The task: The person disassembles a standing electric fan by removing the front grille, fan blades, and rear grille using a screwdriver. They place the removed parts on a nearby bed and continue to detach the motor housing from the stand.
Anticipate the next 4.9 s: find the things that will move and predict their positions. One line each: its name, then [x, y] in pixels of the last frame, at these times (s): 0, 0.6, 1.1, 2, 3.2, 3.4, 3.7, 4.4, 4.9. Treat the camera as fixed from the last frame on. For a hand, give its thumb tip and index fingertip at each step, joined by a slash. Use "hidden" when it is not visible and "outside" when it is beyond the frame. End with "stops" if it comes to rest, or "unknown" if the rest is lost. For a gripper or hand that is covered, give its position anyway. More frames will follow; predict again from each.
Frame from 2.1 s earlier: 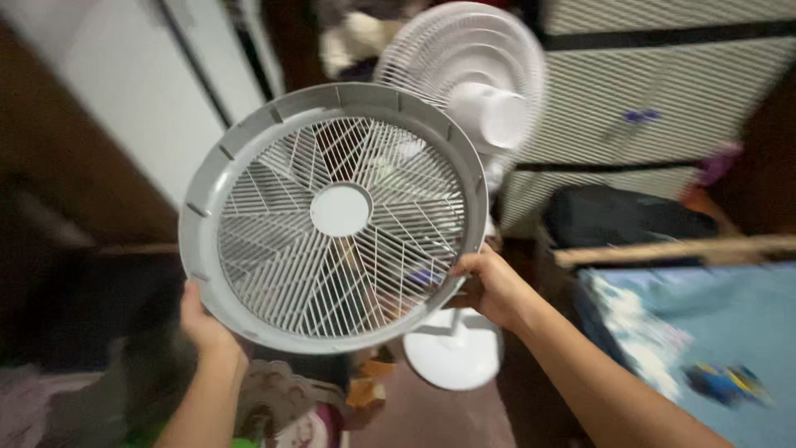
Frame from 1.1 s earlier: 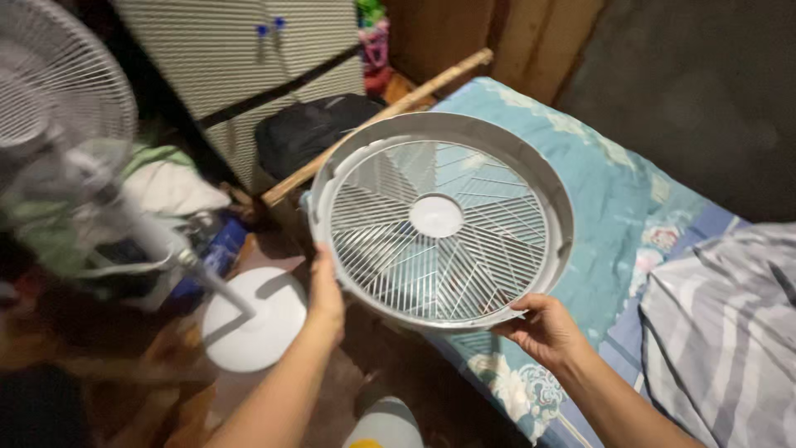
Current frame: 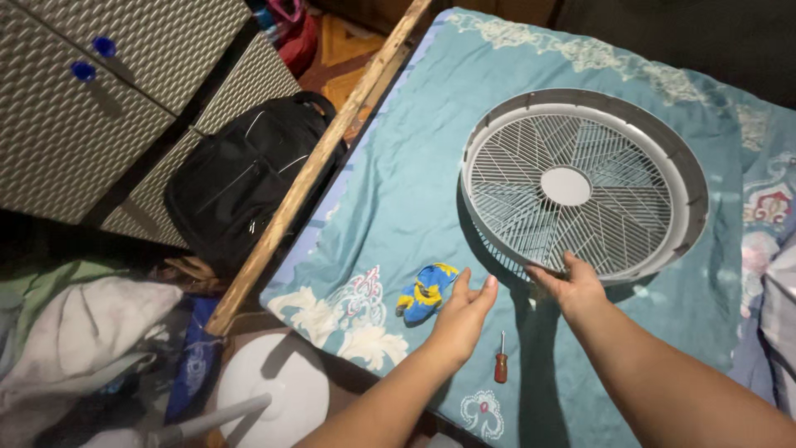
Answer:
white standing fan: [267, 398] [267, 398] [267, 398] outside outside outside outside outside outside
left hand: [494, 281]/[465, 270] [338, 367]/[364, 332] outside outside outside outside outside outside outside
right hand: [567, 255]/[547, 260] [380, 273]/[401, 245] outside outside outside outside outside outside unknown

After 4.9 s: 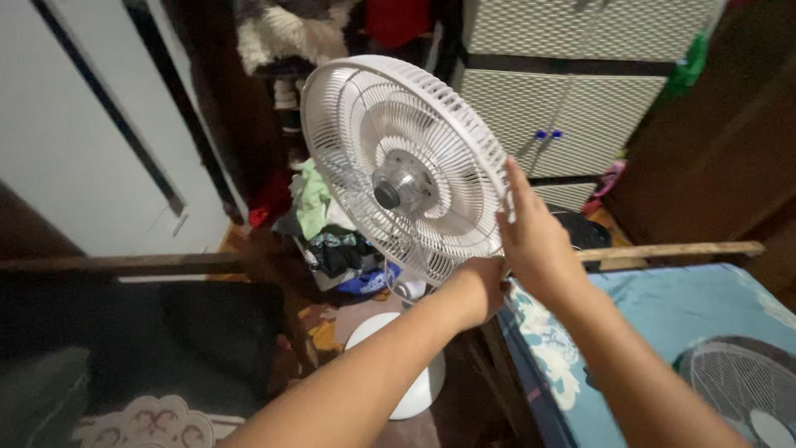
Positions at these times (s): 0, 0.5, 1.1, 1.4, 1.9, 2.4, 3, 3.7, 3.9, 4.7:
white standing fan: [410, 178] [446, 187] [466, 196] [453, 189] [453, 169] [448, 169] [477, 189] [465, 180] stops
dark round blade cap: [387, 195] [387, 195] [387, 195] [387, 195] [387, 195] [387, 195] [444, 209] [447, 195] [443, 200] [452, 208]
clear plastic fan blade: [398, 187] [398, 187] [398, 187] [398, 187] [398, 187] [398, 187] [398, 187] [467, 189] [463, 191] [462, 195]
left hand: [504, 287]/[504, 277] [388, 237]/[364, 219] [349, 213]/[331, 203] [311, 187]/[311, 194] [318, 130]/[318, 172] [316, 129]/[326, 175] [369, 218]/[363, 210] [453, 182]/[468, 207] [457, 179]/[466, 198] [456, 186]/[464, 203]
right hand: [498, 214]/[512, 154] [581, 199]/[590, 150] [591, 182]/[588, 156] [588, 183]/[577, 163] [592, 151]/[586, 157] [588, 148]/[586, 157] [479, 202]/[486, 226] [456, 202]/[482, 210] [468, 199]/[481, 214] [489, 208]/[472, 216]

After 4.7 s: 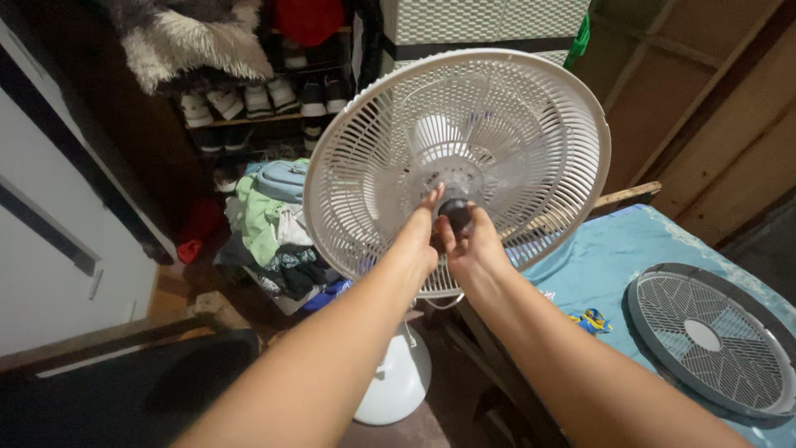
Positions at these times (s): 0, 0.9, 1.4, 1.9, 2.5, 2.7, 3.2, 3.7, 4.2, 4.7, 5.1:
right hand: [475, 203]/[457, 213] [442, 230]/[484, 211] [442, 231]/[479, 214] [451, 222]/[483, 226] [445, 236]/[478, 201] [445, 221]/[472, 210] [448, 226]/[465, 201] [441, 235]/[472, 204] [456, 216]/[481, 219] [459, 207]/[478, 218] [446, 220]/[487, 202]

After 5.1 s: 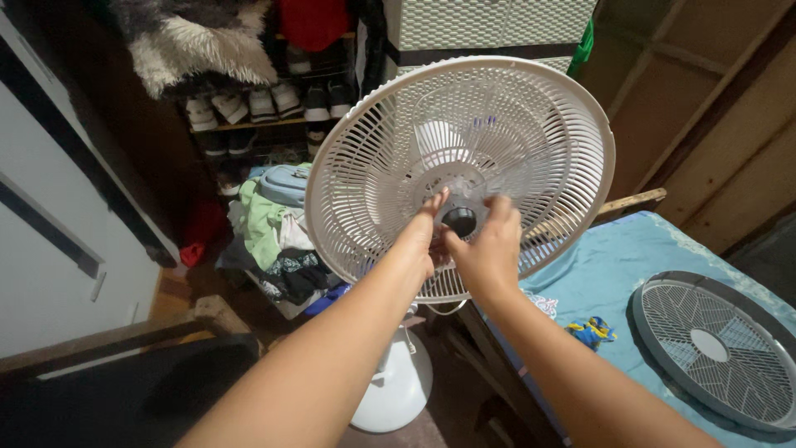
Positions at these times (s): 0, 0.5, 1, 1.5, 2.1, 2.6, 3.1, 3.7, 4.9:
dark round blade cap: [459, 223] [456, 223] [471, 234] [591, 222] [741, 338] [699, 398] [643, 414] [651, 410] hidden
clear plastic fan blade: [456, 203] [454, 202] [451, 205] [487, 223] stops
left hand: [441, 185]/[455, 210] [439, 187]/[449, 212] [439, 187]/[444, 210] [440, 209]/[455, 237] [622, 333]/[632, 347] [641, 373]/[643, 384] [619, 397]/[621, 409] [618, 393]/[620, 400] [453, 237]/[435, 240]
right hand: [447, 225]/[488, 208] [445, 228]/[478, 212] [492, 221]/[471, 228] [628, 223]/[559, 213] [754, 347]/[719, 339] [700, 411]/[682, 407] [645, 427]/[638, 427] [655, 427]/[652, 427] [529, 242]/[542, 224]

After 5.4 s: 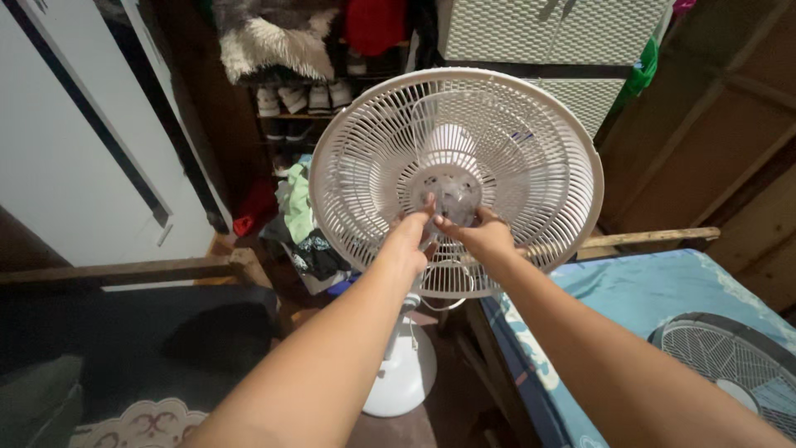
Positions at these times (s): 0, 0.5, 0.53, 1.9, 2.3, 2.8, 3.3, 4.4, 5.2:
clear plastic fan blade: [453, 200] [444, 215] [443, 217] [688, 361] outside outside outside outside outside
left hand: [430, 199]/[420, 209] [425, 208]/[418, 219] [425, 206]/[418, 218] [625, 327]/[583, 336] outside outside outside outside outside
right hand: [439, 225]/[463, 218] [426, 226]/[464, 216] [426, 227]/[463, 218] [669, 364]/[653, 367] outside outside outside outside outside

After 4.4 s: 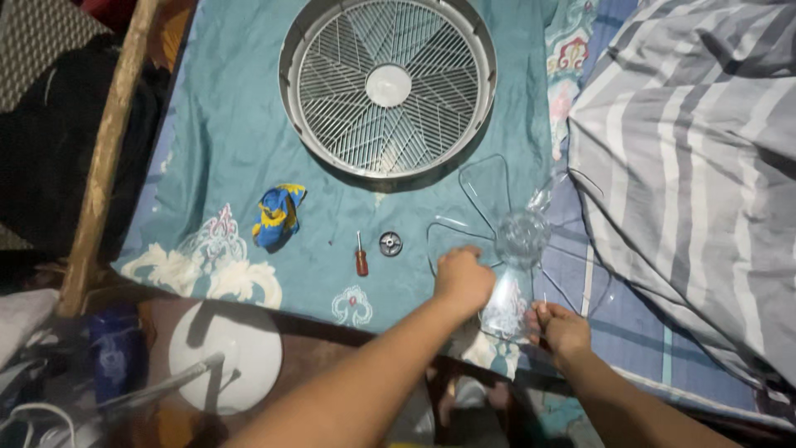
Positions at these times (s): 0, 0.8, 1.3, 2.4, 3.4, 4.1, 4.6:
white standing fan: [205, 363] [205, 363] [205, 363] [205, 363] outside outside outside
clear plastic fan blade: [521, 236] [531, 251] [519, 304] hidden hidden hidden hidden
left hand: [482, 267]/[477, 252] [490, 311]/[474, 280] [366, 352]/[329, 320] outside outside outside outside
right hand: [539, 305]/[531, 307] [530, 277]/[532, 268] [367, 320]/[375, 287] outside outside outside outside

